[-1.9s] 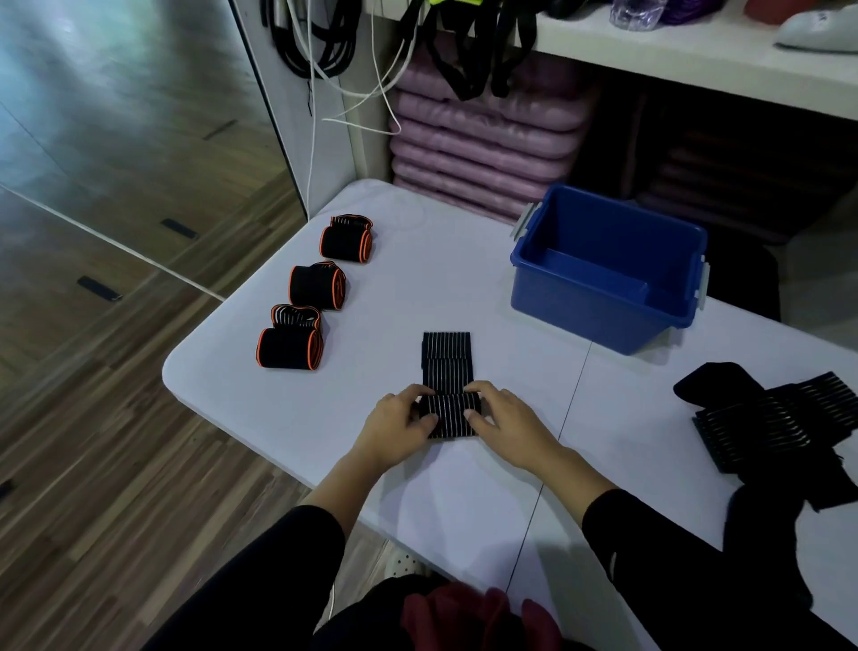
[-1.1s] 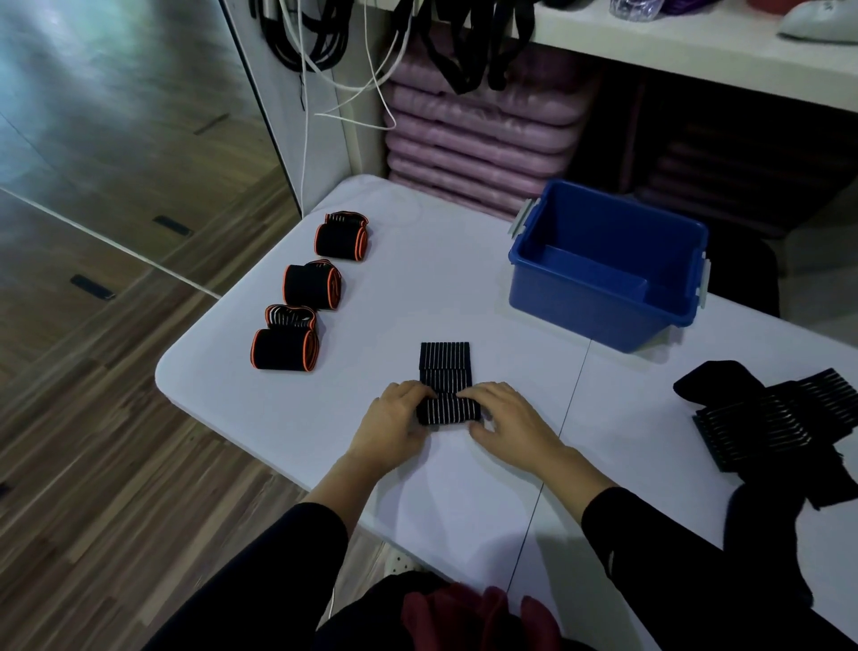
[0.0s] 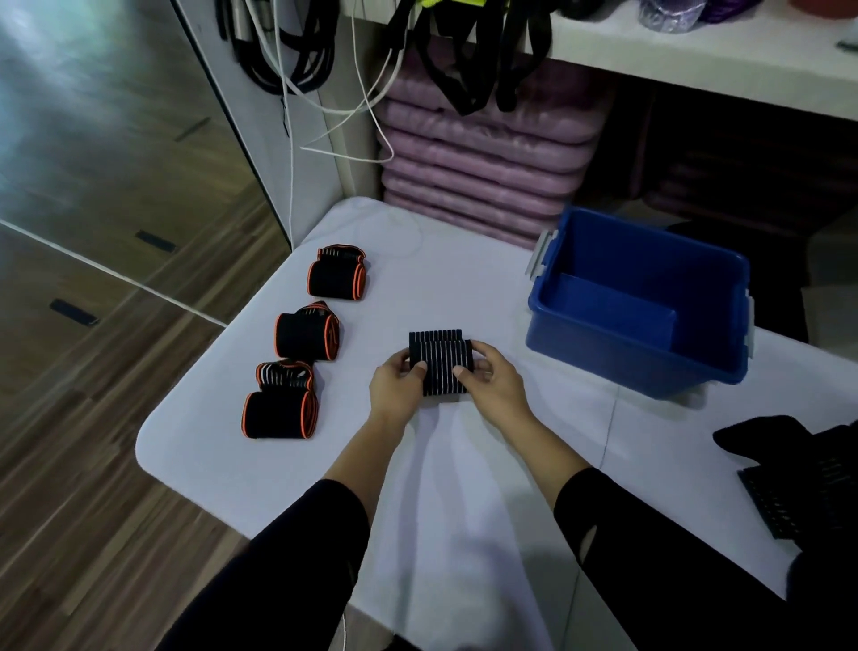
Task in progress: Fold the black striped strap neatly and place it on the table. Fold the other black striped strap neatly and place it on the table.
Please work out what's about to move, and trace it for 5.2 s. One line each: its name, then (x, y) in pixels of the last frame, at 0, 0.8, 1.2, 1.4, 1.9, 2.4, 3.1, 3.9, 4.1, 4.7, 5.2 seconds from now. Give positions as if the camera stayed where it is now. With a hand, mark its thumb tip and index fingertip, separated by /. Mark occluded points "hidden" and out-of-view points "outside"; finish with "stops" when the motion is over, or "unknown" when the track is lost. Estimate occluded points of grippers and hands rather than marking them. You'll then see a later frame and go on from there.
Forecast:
black striped strap: (441, 362) (422, 294) stops
black striped strap: (804, 490) (804, 490) (804, 490) (804, 490) (804, 490) (804, 490) (841, 486) outside outside outside outside
left hand: (418, 363)/(418, 349) (410, 298)/(390, 276) (465, 391)/(461, 373) (552, 464)/(554, 443) (806, 591)/(807, 567) (811, 621)/(834, 616) (841, 622)/(827, 580) outside (835, 610)/(851, 587) outside outside
right hand: (458, 367)/(468, 340) (438, 294)/(454, 283) (519, 398)/(525, 383) (645, 481)/(650, 464) outside/(830, 646) outside outside outside outside outside outside

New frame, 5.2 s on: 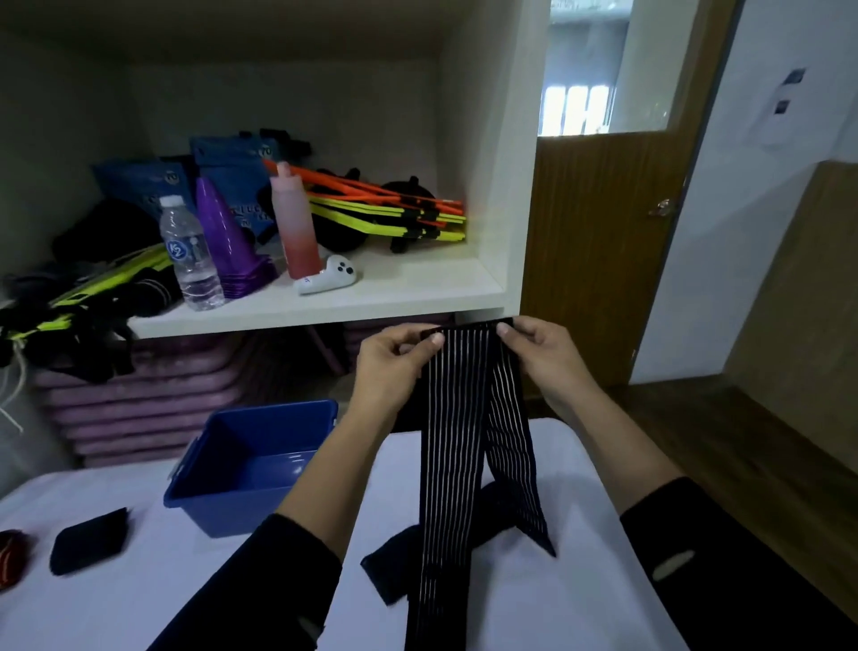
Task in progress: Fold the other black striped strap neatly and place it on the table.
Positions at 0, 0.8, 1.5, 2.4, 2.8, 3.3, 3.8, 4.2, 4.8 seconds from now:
black striped strap: (453, 450) (445, 405) (332, 448) (5, 440) (87, 550) outside outside outside outside
left hand: (438, 339)/(441, 333) (433, 301)/(414, 280) (290, 328)/(298, 336) outside (52, 553)/(51, 549) outside outside outside (114, 587)/(114, 570)
right hand: (500, 327)/(483, 323) (457, 299)/(446, 286) (331, 336)/(328, 311) (6, 338)/(12, 327) (118, 520)/(109, 512) outside outside (204, 633)/(216, 609) (152, 569)/(173, 538)

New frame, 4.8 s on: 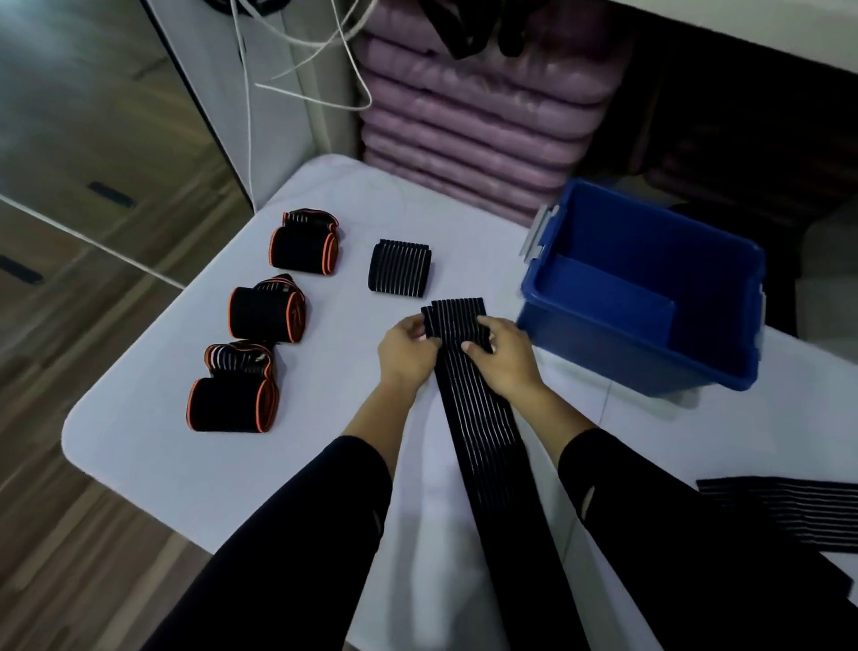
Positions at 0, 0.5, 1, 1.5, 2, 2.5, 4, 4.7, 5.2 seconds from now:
black striped strap: (489, 456) (495, 469) (501, 492) (511, 520) (514, 532) (517, 532) (505, 513) (506, 529) (504, 528)
left hand: (433, 342)/(427, 319) (431, 372)/(427, 344) (475, 494)/(477, 454) (525, 648)/(529, 601) outside outside outside/(506, 616) (505, 636)/(495, 597) (494, 610)/(480, 586)
right hand: (465, 341)/(480, 314) (478, 354)/(491, 326) (510, 484)/(497, 443) outside/(536, 605) outside outside/(554, 647) (566, 638)/(550, 614) outside/(536, 602) (552, 597)/(547, 571)

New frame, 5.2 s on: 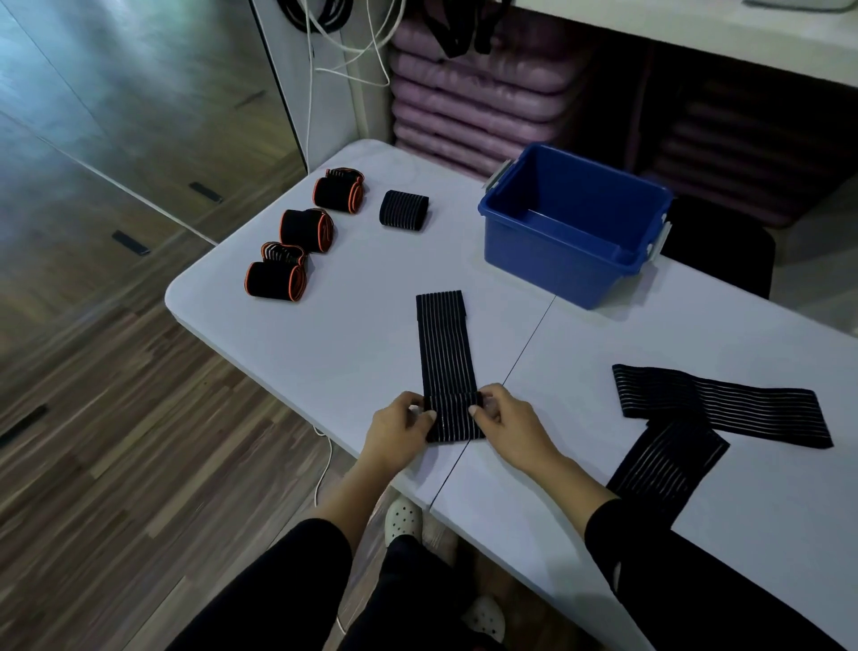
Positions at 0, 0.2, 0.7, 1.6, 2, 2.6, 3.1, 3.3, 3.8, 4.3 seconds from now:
black striped strap: (446, 366) (447, 369) (446, 359) (448, 375) (454, 387) (455, 392) (454, 390) (452, 389) (452, 378) (425, 330)
left hand: (430, 411)/(424, 403) (430, 409)/(415, 391) (432, 417)/(434, 386) (438, 398)/(440, 376) (461, 434)/(447, 398) (447, 433)/(447, 405) (455, 422)/(442, 392) (440, 441)/(440, 391) (430, 363)/(424, 361) (402, 309)/(401, 302)
right hand: (472, 407)/(474, 398) (472, 407)/(470, 386) (471, 415)/(462, 387) (460, 419)/(460, 376) (467, 449)/(463, 398) (477, 429)/(473, 405) (469, 427)/(466, 395) (483, 428)/(468, 391) (469, 358)/(478, 355) (437, 313)/(449, 303)

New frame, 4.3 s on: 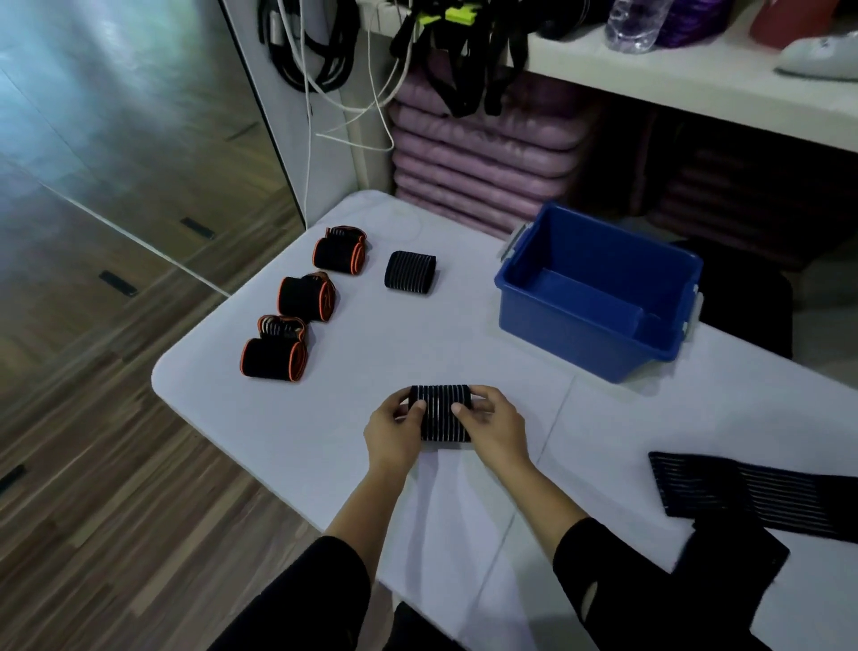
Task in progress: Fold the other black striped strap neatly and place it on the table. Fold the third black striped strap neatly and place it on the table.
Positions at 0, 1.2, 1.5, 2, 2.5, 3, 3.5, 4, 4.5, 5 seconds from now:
black striped strap: (440, 412) (389, 313) stops
black striped strap: (737, 517) (737, 517) (737, 517) (723, 519) (703, 522) (722, 539) (734, 571) (748, 562) (855, 530) outside
left hand: (417, 399)/(414, 387) (384, 316)/(380, 296) (484, 397)/(488, 383) (705, 517)/(705, 492) (696, 521)/(694, 484) (696, 494)/(692, 484) (835, 465)/(817, 427) (806, 482)/(836, 460) outside outside
right hand: (456, 404)/(467, 388) (420, 327)/(429, 306) (536, 407)/(541, 395) (758, 559)/(777, 542) (755, 573)/(769, 555) (832, 583)/(843, 596) outside/(856, 618) outside outside outside

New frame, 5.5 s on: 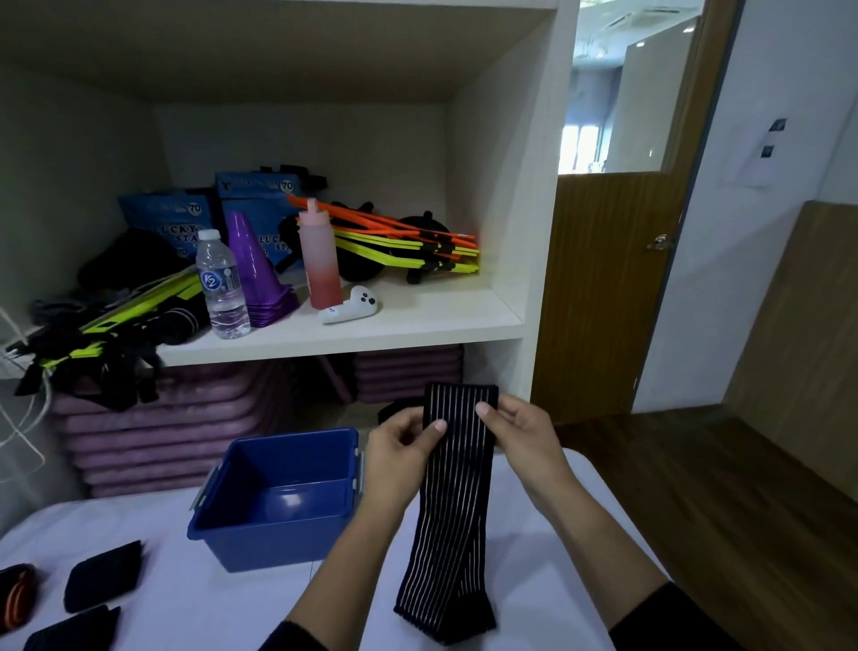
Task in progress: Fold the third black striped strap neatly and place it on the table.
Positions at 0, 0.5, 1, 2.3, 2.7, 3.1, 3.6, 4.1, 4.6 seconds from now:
black striped strap: (452, 510) (446, 423) (430, 414) (431, 649) (432, 642) (427, 620) (424, 628) (426, 635) (430, 643)
left hand: (441, 424)/(444, 410) (427, 310)/(433, 307) (414, 327)/(410, 327) outside (408, 596)/(398, 573) (404, 525)/(387, 501) (404, 535)/(391, 506) outside outside
right hand: (478, 404)/(464, 395) (483, 302)/(467, 294) (445, 315)/(440, 318) outside (459, 588)/(456, 570) (419, 515)/(431, 498) (419, 513)/(428, 501) outside outside

